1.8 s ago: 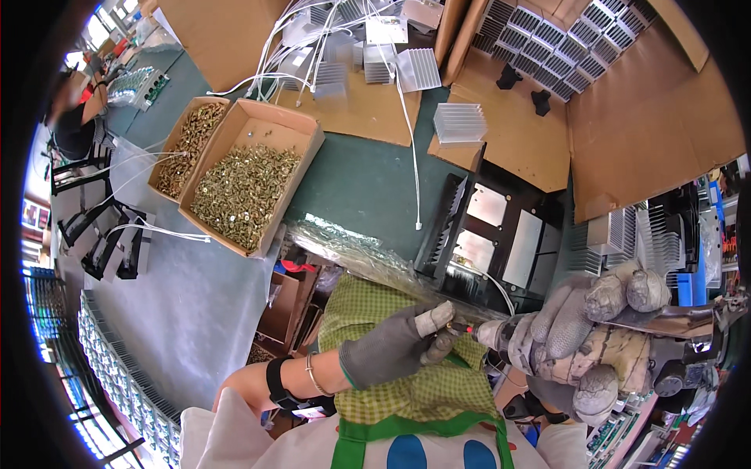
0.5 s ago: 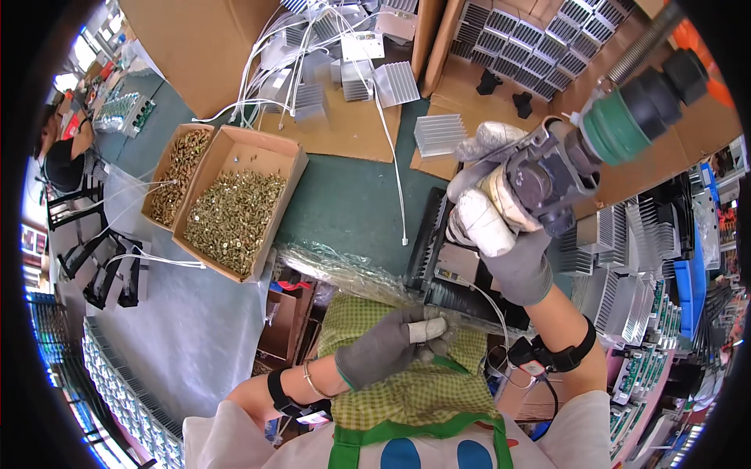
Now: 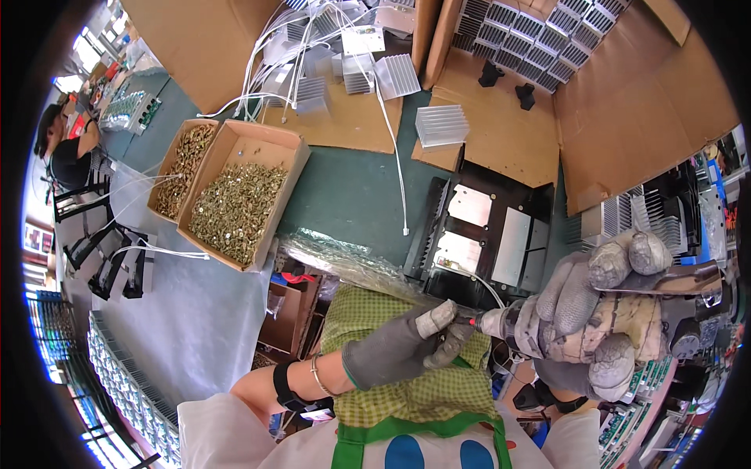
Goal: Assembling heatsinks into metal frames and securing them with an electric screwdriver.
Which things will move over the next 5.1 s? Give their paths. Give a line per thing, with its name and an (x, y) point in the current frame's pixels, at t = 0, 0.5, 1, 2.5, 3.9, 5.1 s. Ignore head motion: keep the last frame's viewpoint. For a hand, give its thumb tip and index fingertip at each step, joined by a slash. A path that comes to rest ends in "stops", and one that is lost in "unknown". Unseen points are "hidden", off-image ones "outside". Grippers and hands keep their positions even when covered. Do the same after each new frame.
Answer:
tape-wrapped power screwdriver: (604, 326) (603, 176) (526, 127) (566, 112) (596, 143) (590, 145)
left hand: (445, 295)/(458, 335) (448, 339)/(467, 335) (433, 322)/(445, 330) (437, 310)/(458, 320) (233, 210)/(223, 188) unknown
right hand: (600, 396)/(625, 241) (585, 207)/(539, 134) (448, 150)/(469, 104) (524, 121)/(532, 93) (580, 166)/(596, 148) (440, 325)/(439, 323)

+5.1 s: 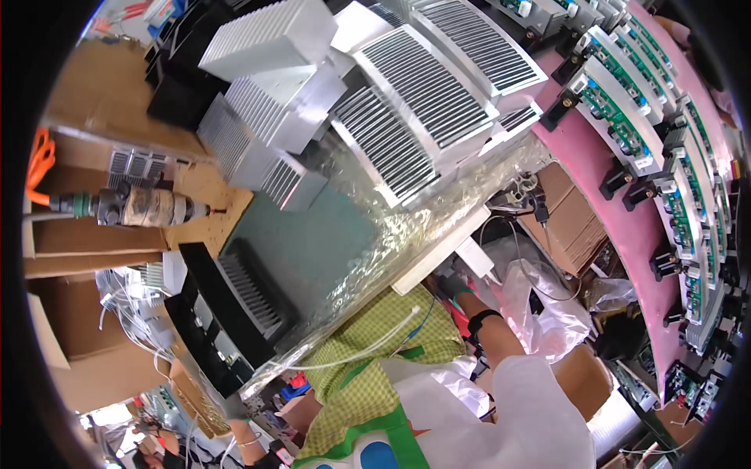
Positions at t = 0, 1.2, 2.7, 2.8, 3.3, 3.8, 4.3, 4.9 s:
blue-handled scissors: hidden hidden (454, 297) (454, 297) (454, 297) (477, 335) (487, 307) (567, 264)
right hand: (432, 274)/(436, 269) (445, 285)/(448, 278) (452, 342)/(447, 323) (418, 350)/(414, 338) (431, 372)/(436, 368) (451, 390)/(459, 391) (473, 365)/(481, 357) (641, 293)/(641, 292)

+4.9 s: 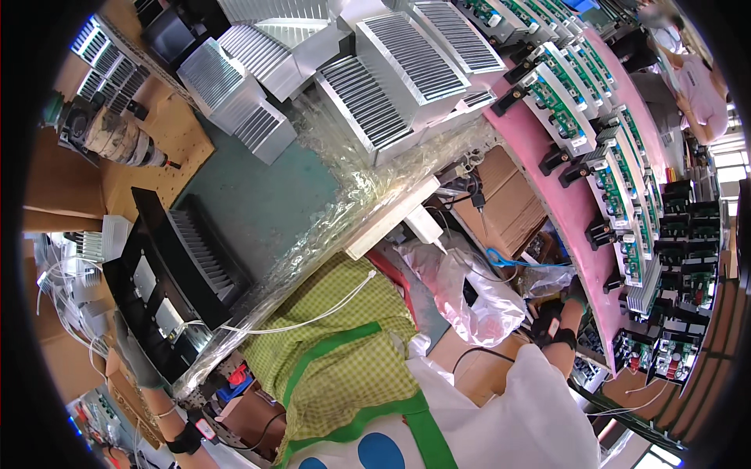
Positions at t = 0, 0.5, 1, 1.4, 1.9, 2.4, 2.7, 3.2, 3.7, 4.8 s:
black metal frame with fitted heatsinks: (167, 281) (167, 281) (167, 281) (167, 281) (167, 281) (188, 254) (171, 295) (174, 457) outside outside
blue-handled scissors: (496, 256) (521, 250) (506, 251) hidden hidden hidden hidden hidden hidden hidden
left hand: (130, 324)/(121, 304) (119, 309)/(115, 288) (116, 324)/(111, 302) (110, 296)/(111, 278) (137, 302)/(136, 289) (135, 255)/(143, 227) (139, 250)/(143, 223) outside/(162, 457) outside outside
right hand: (573, 277)/(573, 277) (557, 243)/(564, 236) (521, 240)/(533, 233) (533, 252)/(534, 241) (447, 277)/(438, 267) (181, 157)/(180, 143) (112, 254)/(101, 200) (121, 417)/(109, 400) (187, 458)/(160, 457) (113, 316)/(99, 311)

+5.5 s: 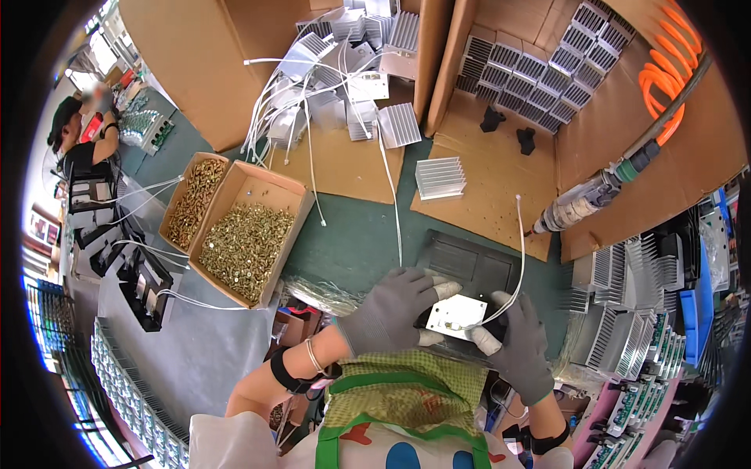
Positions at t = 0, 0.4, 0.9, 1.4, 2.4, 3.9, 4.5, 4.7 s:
small heatsink with white wire: (456, 317) (451, 305) stops
small square aluminum heatsink: (440, 177) (440, 177) (440, 177) (440, 177) (440, 177) (451, 261) (458, 256) (463, 257)
left hand: (435, 338)/(455, 284) (432, 333)/(451, 277) (423, 301)/(429, 251) (438, 323)/(458, 277) (452, 213)/(451, 170) (443, 238)/(448, 234) (454, 261)/(460, 230) (480, 376)/(510, 339)
right hand: (473, 329)/(500, 292) (457, 319)/(473, 286) (456, 316)/(470, 284) (460, 305)/(466, 288) (509, 339)/(520, 341) (481, 251)/(468, 240) (484, 372)/(484, 359) (593, 337)/(618, 316)

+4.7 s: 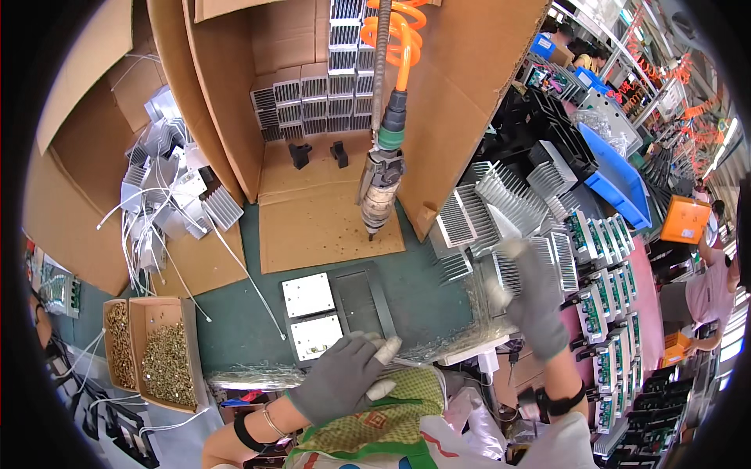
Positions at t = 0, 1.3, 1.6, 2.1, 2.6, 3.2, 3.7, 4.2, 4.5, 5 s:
black metal frame: hidden hidden hidden (580, 148) (568, 146) (600, 180) (605, 192) (209, 270) (199, 267) (176, 266)
left hand: (392, 382)/(396, 340) (315, 294)/(299, 268) (318, 294)/(308, 268) (315, 296)/(305, 270) (315, 299)/(303, 274) (315, 296)/(303, 273) (369, 340)/(357, 276) (262, 349)/(257, 321) (233, 324)/(240, 307) (200, 302)/(220, 291)
right hand: (488, 292)/(502, 260) (354, 275)/(360, 256) (359, 267)/(359, 264) (554, 122)/(557, 115) (600, 161)/(608, 163) (622, 175)/(624, 179) (634, 283)/(647, 268) (403, 379)/(399, 367) (381, 351)/(358, 344) (329, 338)/(326, 327)

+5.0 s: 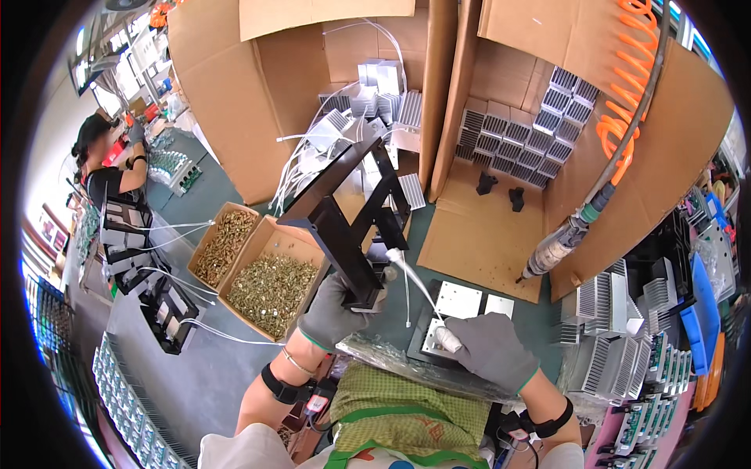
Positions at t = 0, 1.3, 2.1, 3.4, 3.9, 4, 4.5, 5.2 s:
tape-wrapped power screwdriver: (557, 244) (557, 244) (557, 244) (582, 265) (543, 333) (514, 334) (445, 321) (572, 276)
black metal frame: (352, 217) (475, 325) stops
handful of brass screws: hidden hidden hidden (292, 307) (387, 335) (393, 333) (413, 343) hidden
left hand: (355, 258)/(378, 259) (435, 343)/(430, 298) (437, 332)/(432, 294) (279, 296)/(292, 292) (401, 334)/(415, 336) (403, 331)/(418, 338) (408, 328)/(425, 349) (441, 340)/(441, 330)
right hand: (452, 344)/(453, 333) (493, 385)/(484, 373) (512, 329)/(522, 299) (568, 266)/(580, 237) (600, 343)/(607, 296) (580, 346)/(588, 298) (557, 343)/(519, 315) (573, 275)/(572, 227)

